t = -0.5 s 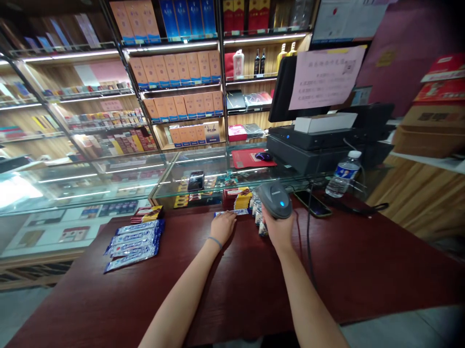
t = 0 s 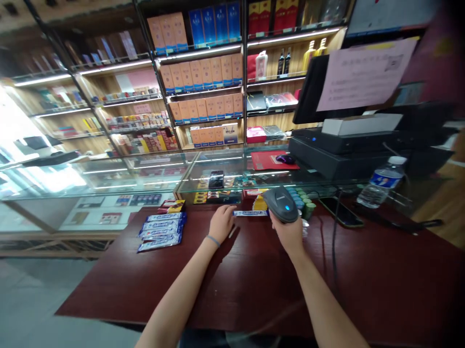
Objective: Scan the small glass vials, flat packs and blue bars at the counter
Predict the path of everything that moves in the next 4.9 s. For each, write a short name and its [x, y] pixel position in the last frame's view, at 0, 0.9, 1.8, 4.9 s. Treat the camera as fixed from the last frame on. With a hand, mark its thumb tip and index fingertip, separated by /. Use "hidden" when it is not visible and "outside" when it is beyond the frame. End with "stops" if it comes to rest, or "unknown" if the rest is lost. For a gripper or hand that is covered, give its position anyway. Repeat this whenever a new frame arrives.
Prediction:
gray handheld barcode scanner: [277, 212] [240, 225] [250, 218] hidden
blue and white wrapped bar: [158, 246] [163, 243] [198, 216] [257, 215]
left hand: [234, 217]/[236, 208] [166, 246]/[167, 238] [192, 205]/[200, 207] [246, 219]/[252, 211]

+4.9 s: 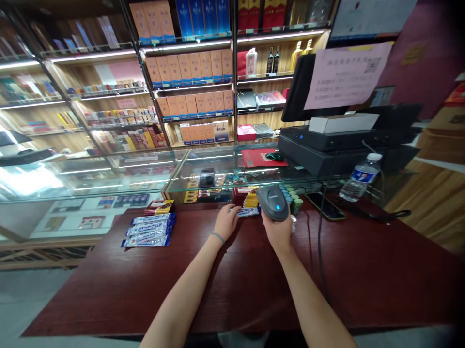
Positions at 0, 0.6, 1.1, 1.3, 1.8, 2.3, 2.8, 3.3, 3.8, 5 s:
gray handheld barcode scanner: hidden [241, 212] [224, 228] [224, 227] [228, 224] [243, 214] [231, 221] [238, 216] hidden [281, 201]
blue and white wrapped bar: [246, 214] [192, 242] stops
blue and white wrapped bar: [145, 244] [147, 245] [149, 246] [149, 245] [143, 224] [185, 205] [193, 207] [192, 207] [239, 217] [250, 217]
left hand: [237, 216]/[242, 208] [162, 228]/[165, 218] [142, 242]/[146, 234] [144, 241]/[147, 236] [138, 231]/[144, 228] [187, 204]/[190, 202] [197, 211]/[196, 207] [195, 210]/[197, 205] [226, 222]/[229, 215] [238, 220]/[243, 216]

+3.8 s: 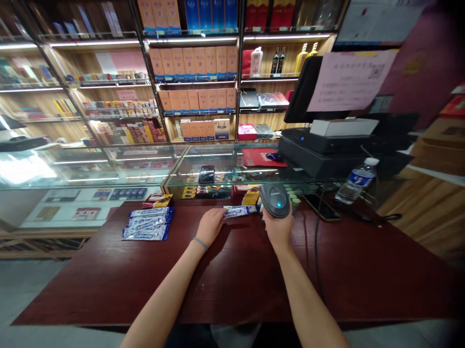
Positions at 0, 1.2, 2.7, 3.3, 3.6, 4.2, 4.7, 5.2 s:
gray handheld barcode scanner: hidden [280, 200] [227, 223] [237, 216] [239, 213] [231, 220] [266, 200] [274, 200]
blue and white wrapped bar: [239, 213] [250, 214] stops
blue and white wrapped bar: [144, 237] [144, 237] [146, 238] [158, 199] [188, 201] [188, 204] [225, 204] [251, 215]
left hand: [224, 218]/[228, 211] [236, 217]/[242, 213] [141, 230]/[145, 226] [158, 205]/[163, 209] [189, 201]/[193, 203] [192, 206]/[196, 208] [218, 214]/[220, 207] [238, 219]/[242, 214]

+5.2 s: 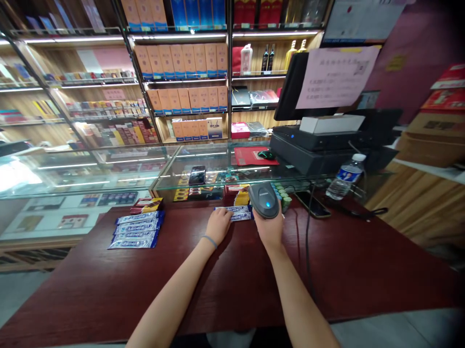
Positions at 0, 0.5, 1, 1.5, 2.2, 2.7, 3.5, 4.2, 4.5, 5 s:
gray handheld barcode scanner: [264, 200] [265, 201] [251, 207] [221, 225] [215, 231] [223, 224] [217, 225] [263, 203] [276, 201] [273, 201]
blue and white wrapped bar: [132, 245] [132, 245] [132, 245] [132, 245] [135, 247] [164, 211] [174, 211] [230, 223] [241, 222] [240, 222]
left hand: [230, 220]/[234, 215] [230, 222]/[234, 214] [203, 221]/[201, 205] [136, 242]/[135, 228] [130, 247]/[134, 246] [165, 210]/[169, 214] [174, 214]/[178, 212] [214, 225]/[219, 219] [230, 224]/[235, 220] [227, 227]/[234, 221]
right hand: [253, 207]/[265, 197] [251, 207]/[264, 198] [239, 214]/[253, 203] [214, 233]/[221, 218] [211, 239]/[215, 223] [220, 233]/[225, 216] [219, 234]/[220, 220] [249, 209]/[261, 200] [259, 205]/[268, 201] [256, 207]/[267, 202]

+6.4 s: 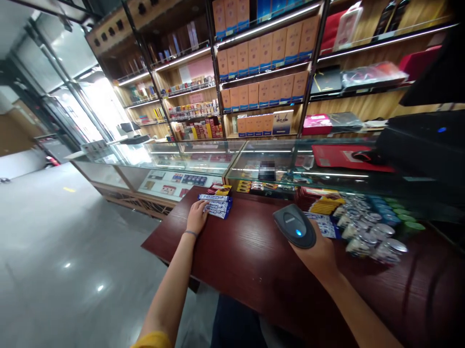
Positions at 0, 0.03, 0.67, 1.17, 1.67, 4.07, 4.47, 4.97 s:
gray handheld barcode scanner: [294, 226] [294, 227] [293, 229] [299, 226] [288, 228] [371, 219] [318, 219] [282, 230]
blue and white wrapped bar: [216, 213] [216, 212] [216, 214] [239, 194] [246, 197] [318, 238] stops
blue and white wrapped bar: hidden hidden hidden [208, 210] [208, 210] [208, 210] [208, 210] [217, 214]
left hand: [207, 210]/[210, 202] [207, 210]/[209, 202] [207, 211]/[212, 207] [237, 201]/[238, 199] [244, 205]/[244, 203] [282, 218]/[287, 210] [228, 208]/[231, 201] [213, 212]/[215, 203]
right hand: [291, 233]/[297, 222] [290, 234]/[296, 223] [290, 236]/[296, 224] [296, 234]/[302, 217] [291, 238]/[291, 229] [341, 222]/[366, 212] [305, 227]/[319, 215] [283, 238]/[286, 224]

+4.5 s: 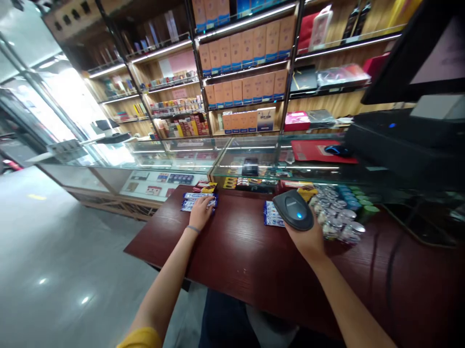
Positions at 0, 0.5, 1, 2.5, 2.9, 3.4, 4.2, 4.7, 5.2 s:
gray handheld barcode scanner: [294, 210] [263, 222] [265, 221] [315, 204] [345, 203] [341, 204] [315, 203] [262, 212] [245, 227]
blue and white wrapped bar: [188, 209] [203, 212] [195, 201] [260, 191] [296, 204] [299, 204] [284, 205] stops
left hand: [213, 205]/[216, 198] [199, 210]/[201, 201] [198, 203]/[198, 198] [254, 203]/[254, 195] [281, 209]/[288, 205] [285, 207]/[292, 205] [255, 201]/[259, 196] [199, 212]/[203, 205] [193, 215]/[197, 210]
right hand: [283, 218]/[294, 206] [263, 229]/[266, 216] [267, 229]/[268, 215] [305, 212]/[318, 202] [325, 209]/[345, 200] [322, 209]/[342, 201] [304, 211]/[317, 202] [261, 221]/[268, 210] [250, 233]/[250, 221]

